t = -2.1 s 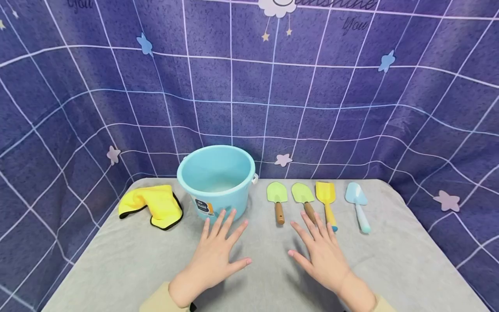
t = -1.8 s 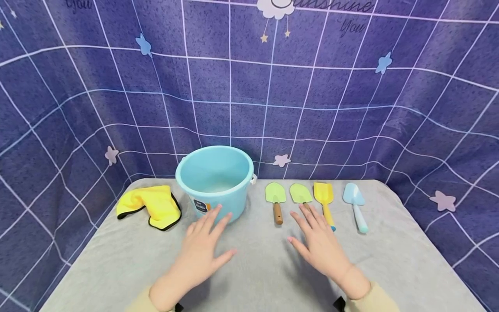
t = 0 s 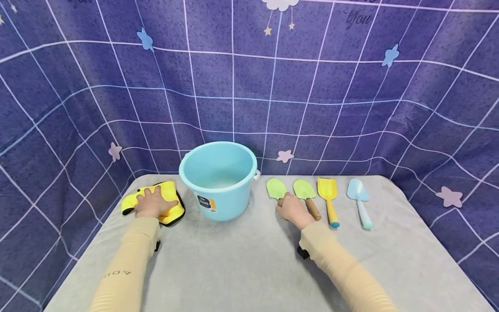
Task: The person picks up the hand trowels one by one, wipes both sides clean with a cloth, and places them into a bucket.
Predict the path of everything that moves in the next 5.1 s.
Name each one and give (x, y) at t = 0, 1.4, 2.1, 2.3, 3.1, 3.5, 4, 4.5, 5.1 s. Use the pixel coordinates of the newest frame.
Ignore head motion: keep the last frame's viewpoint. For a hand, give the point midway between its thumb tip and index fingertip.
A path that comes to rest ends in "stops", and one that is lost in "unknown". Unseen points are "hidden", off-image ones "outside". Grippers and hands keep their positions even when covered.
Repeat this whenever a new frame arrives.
yellow cloth with black trim: (156, 201) (155, 203) (154, 205) (153, 203) (147, 194) (147, 185) (171, 183) (201, 197) (232, 209)
light green trowel with wooden handle: (280, 198) (292, 196) (304, 189) (308, 187) (310, 187) (312, 188) (303, 196) (289, 205) (280, 212)
left hand: (163, 194) (152, 194) (148, 193) (147, 191) (141, 177) (143, 166) (168, 161) (203, 171) (237, 191)
right hand: (276, 208) (292, 202) (305, 196) (310, 194) (314, 195) (318, 195) (314, 207) (304, 212) (297, 217)

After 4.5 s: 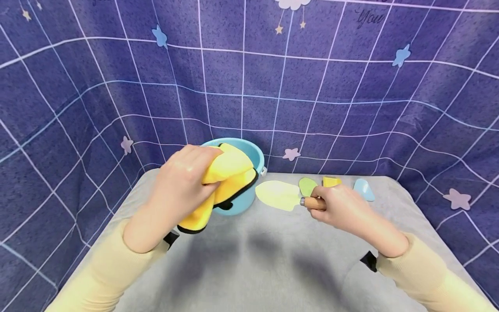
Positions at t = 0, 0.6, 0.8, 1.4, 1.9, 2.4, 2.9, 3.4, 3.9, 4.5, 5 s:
yellow cloth with black trim: (218, 185) (245, 198) (250, 202) (252, 209) (252, 213) (248, 222) (241, 226) (227, 228) (214, 227) (202, 223) (218, 214)
light green trowel with wooden handle: (296, 200) (287, 207) (287, 207) (284, 211) (284, 213) (287, 220) (290, 224) (293, 225) (298, 223) (299, 223) (292, 224)
left hand: (214, 165) (246, 185) (251, 192) (256, 203) (253, 210) (249, 218) (240, 221) (225, 223) (215, 224) (205, 215) (219, 205)
right hand: (310, 208) (303, 213) (302, 213) (297, 215) (297, 218) (299, 224) (302, 228) (306, 228) (311, 228) (312, 229) (307, 229)

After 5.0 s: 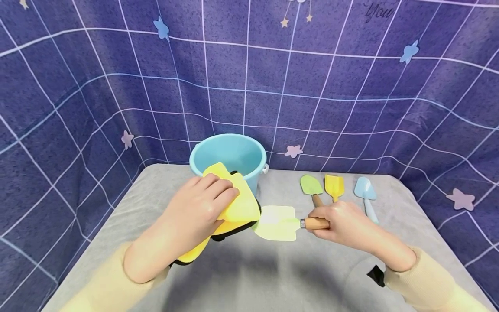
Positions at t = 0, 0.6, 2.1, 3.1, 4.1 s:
yellow cloth with black trim: (220, 212) (255, 209) (261, 221) (235, 231) (205, 241)
left hand: (222, 203) (258, 199) (264, 219) (236, 222) (213, 227)

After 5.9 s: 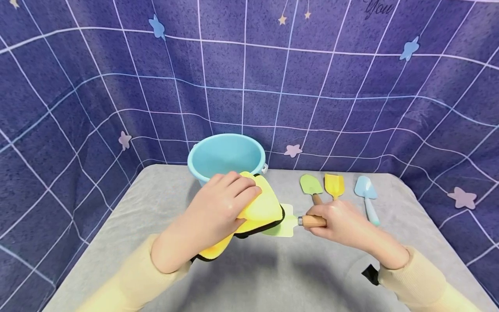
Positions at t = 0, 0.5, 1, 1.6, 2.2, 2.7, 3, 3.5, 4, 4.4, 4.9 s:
yellow cloth with black trim: (241, 214) (260, 217) (266, 219) (264, 223) (261, 226) (254, 226) (250, 228) (239, 231) (224, 236) (213, 239) (215, 240)
light green trowel with wooden handle: (293, 221) (294, 220) (296, 217) (295, 220) (294, 222) (295, 221) (297, 222) (302, 225) (306, 220) (313, 214) (315, 207)
left hand: (245, 202) (263, 209) (269, 211) (268, 217) (263, 220) (255, 220) (250, 221) (239, 223) (230, 226) (220, 223) (221, 220)
right hand: (304, 226) (302, 225) (305, 222) (302, 223) (302, 226) (306, 225) (309, 226) (316, 230) (320, 228) (323, 223) (326, 219)

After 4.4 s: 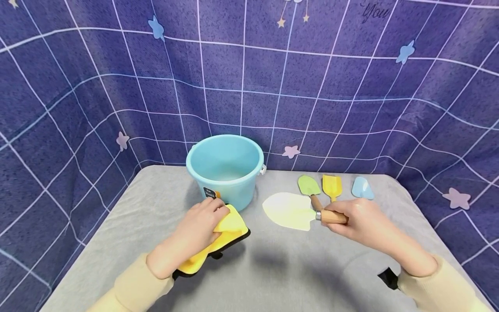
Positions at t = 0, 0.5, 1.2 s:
yellow cloth with black trim: (212, 239) (214, 240) (241, 230)
light green trowel with wooden handle: (311, 214) (314, 208) (300, 205)
left hand: (219, 223) (220, 220) (243, 213)
right hand: (321, 223) (324, 219) (307, 213)

